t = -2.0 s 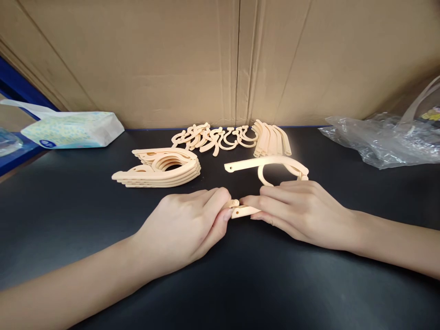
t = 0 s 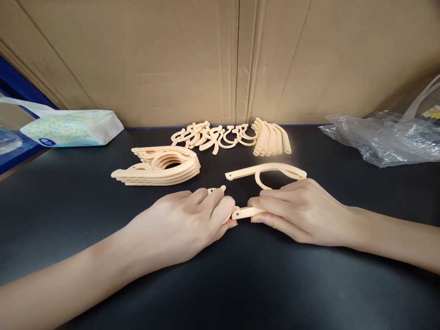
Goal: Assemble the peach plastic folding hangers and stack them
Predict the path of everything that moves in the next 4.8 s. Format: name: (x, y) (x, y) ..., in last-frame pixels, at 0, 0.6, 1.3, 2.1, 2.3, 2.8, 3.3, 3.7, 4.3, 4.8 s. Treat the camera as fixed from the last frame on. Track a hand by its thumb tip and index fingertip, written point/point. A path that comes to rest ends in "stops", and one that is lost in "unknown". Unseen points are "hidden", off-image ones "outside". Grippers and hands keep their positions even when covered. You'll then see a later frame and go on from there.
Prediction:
peach folding hanger with hook: (283, 173) (282, 172) (282, 172) (285, 167) (288, 166) (287, 166) (286, 168) (297, 185) (287, 219) (290, 214)
small peach hanger clip: (232, 213) (229, 218) (228, 218) (227, 218) (226, 218) (224, 218) (203, 216) (186, 215) (158, 213) (232, 190)
left hand: (231, 215)/(213, 219) (226, 213)/(212, 223) (230, 220)/(213, 226) (232, 219)/(216, 226) (233, 219)/(216, 227) (228, 218)/(225, 217) (233, 222)/(229, 223) (225, 218)/(225, 219) (224, 238)/(227, 239) (219, 215)/(245, 217)
right hand: (257, 216)/(253, 211) (256, 218)/(252, 211) (256, 217)/(249, 209) (255, 213)/(247, 205) (257, 212)/(250, 205) (255, 212)/(246, 202) (255, 217)/(244, 205) (272, 187)/(264, 188) (274, 174)/(250, 166) (273, 168)/(253, 155)

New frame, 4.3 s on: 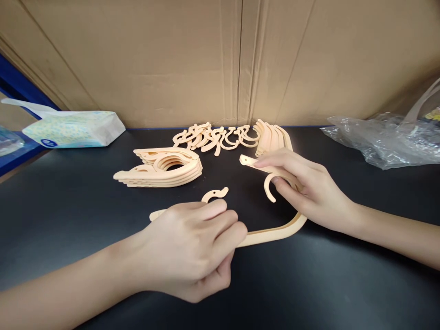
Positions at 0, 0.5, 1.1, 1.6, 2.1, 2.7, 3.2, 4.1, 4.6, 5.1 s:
peach folding hanger with hook: (292, 222) (295, 217) (289, 211) (289, 212) (290, 218) (277, 223) (269, 213) (255, 222) (255, 222) (253, 226)
small peach hanger clip: (162, 215) (236, 192) (248, 206) (265, 218) (256, 212) (246, 205) (248, 190) (247, 192) (247, 191) (234, 188)
small peach hanger clip: (214, 193) (214, 193) (214, 193) (214, 193) (214, 193) (214, 193) (218, 193) (224, 192) (219, 190) (241, 206)
left hand: (228, 242)/(231, 242) (222, 218)/(249, 220) (236, 240)/(241, 240) (237, 243)/(253, 243) (235, 240)/(252, 248) (235, 214)/(230, 224) (238, 220)/(237, 217) (224, 204)/(229, 189) (212, 202)/(201, 214) (228, 204)/(223, 219)
right hand: (278, 177)/(254, 168) (277, 170)/(256, 157) (273, 167)/(256, 148) (270, 170)/(255, 160) (271, 180)/(274, 189) (267, 197)/(272, 200) (266, 192)/(273, 194) (259, 200)/(262, 202) (263, 190)/(275, 202) (265, 218)/(238, 204)

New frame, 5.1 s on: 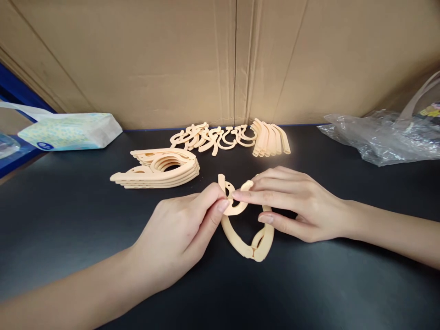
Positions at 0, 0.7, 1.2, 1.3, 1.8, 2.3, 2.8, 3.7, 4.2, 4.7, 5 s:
peach folding hanger with hook: (249, 225) (249, 214) (224, 223) (222, 223) (216, 214) (216, 214) (227, 224) (231, 202) (232, 203) (236, 203) (236, 204)
small peach hanger clip: (237, 205) (284, 190) (275, 212) (280, 217) (283, 213) (261, 191) (264, 173) (268, 179) (269, 187) (271, 190) (270, 196)
left hand: (224, 204)/(219, 218) (240, 226)/(241, 209) (218, 200)/(227, 201) (215, 201)/(226, 201) (208, 197)/(221, 197) (204, 194)/(219, 196) (236, 229)/(239, 211) (231, 213)/(228, 219) (231, 213)/(226, 221) (233, 216)/(230, 223) (233, 218)/(229, 225)
right hand: (261, 217)/(234, 203) (274, 154)/(270, 168) (262, 189)/(261, 198) (264, 196)/(263, 206) (261, 207)/(259, 214) (270, 205)/(256, 214) (265, 180)/(256, 167) (262, 185)/(263, 194) (263, 193)/(274, 202) (257, 204)/(282, 207) (260, 206)/(280, 211)

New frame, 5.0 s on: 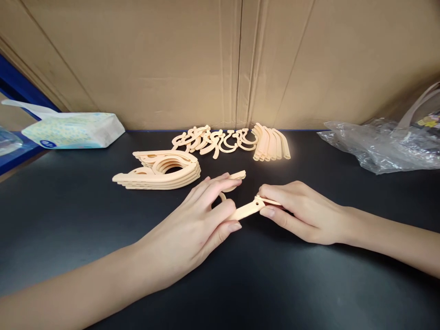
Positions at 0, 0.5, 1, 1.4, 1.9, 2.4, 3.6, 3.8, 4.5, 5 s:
peach folding hanger with hook: (236, 208) (238, 211) (237, 212) (236, 217) (236, 217) (232, 223) (233, 209) stops
small peach hanger clip: hidden hidden hidden (243, 188) (248, 186) (246, 209) (247, 188) (244, 183) (237, 175) (238, 175)
small peach hanger clip: (270, 202) (270, 205) (267, 210) (281, 227) (283, 234) (283, 229) (270, 193) (270, 190) (249, 213) (247, 221)
left hand: (233, 222)/(229, 228) (235, 223)/(230, 229) (233, 222)/(231, 228) (238, 232)/(231, 236) (243, 236)/(228, 233) (242, 241)/(237, 207) (249, 240)/(230, 196) (251, 241)/(228, 192) (248, 235)/(225, 182) (247, 236)/(226, 184)
right hand: (260, 211)/(279, 217) (262, 209)/(273, 215) (262, 211)/(274, 215) (264, 237)/(285, 229) (273, 246)/(287, 240) (274, 233)/(285, 236) (285, 226)/(276, 231) (282, 214)/(272, 222) (265, 244)/(272, 238) (272, 236)/(257, 238)

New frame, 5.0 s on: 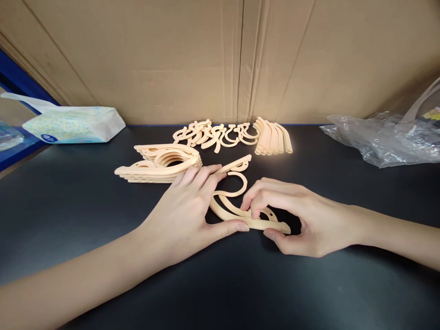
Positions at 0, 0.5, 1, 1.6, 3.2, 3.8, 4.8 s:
peach folding hanger with hook: (232, 199) (232, 196) (234, 195) (246, 199) (174, 109) (160, 147) (162, 155)
small peach hanger clip: (240, 168) (242, 169) (244, 170) (237, 177) hidden hidden hidden
small peach hanger clip: (249, 213) (251, 202) (254, 192) (254, 182) hidden hidden hidden
left hand: (250, 227)/(228, 177) (248, 224)/(227, 187) (245, 217)/(225, 190) (220, 191)/(228, 182) (168, 114)/(180, 105) (152, 157)/(159, 127) (155, 162)/(161, 134)
right hand: (274, 227)/(260, 228) (276, 211)/(257, 218) (269, 198)/(262, 201) (261, 184)/(259, 181) (285, 141)/(262, 165) (282, 145)/(259, 174) (256, 183)/(259, 192)

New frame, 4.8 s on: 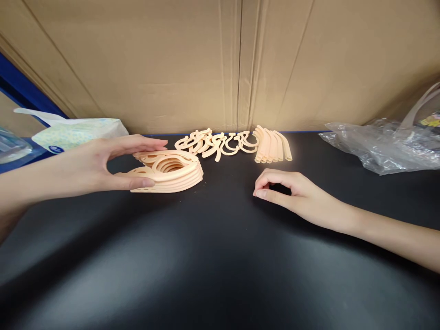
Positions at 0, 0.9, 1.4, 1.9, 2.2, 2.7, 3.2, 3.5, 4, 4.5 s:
pair of peach hanger arms: (283, 145) (283, 145) (283, 145) (283, 145) (283, 145) (283, 145) (284, 143) (285, 144) (296, 143) (271, 143)
left hand: (158, 173)/(164, 145) (160, 174)/(165, 144) (154, 185)/(158, 141) (153, 184)/(155, 138) (153, 183)/(157, 126) (228, 226)/(247, 189) (240, 214)/(251, 185) (239, 213)/(250, 186) (240, 214)/(250, 188) (233, 205)/(247, 178)
right hand: (256, 193)/(260, 202) (258, 192)/(262, 202) (256, 193)/(261, 202) (256, 192)/(261, 201) (256, 192)/(260, 201) (257, 186)/(259, 195) (279, 138)/(283, 131) (279, 137)/(283, 132) (289, 140)/(292, 132) (273, 151)/(277, 137)

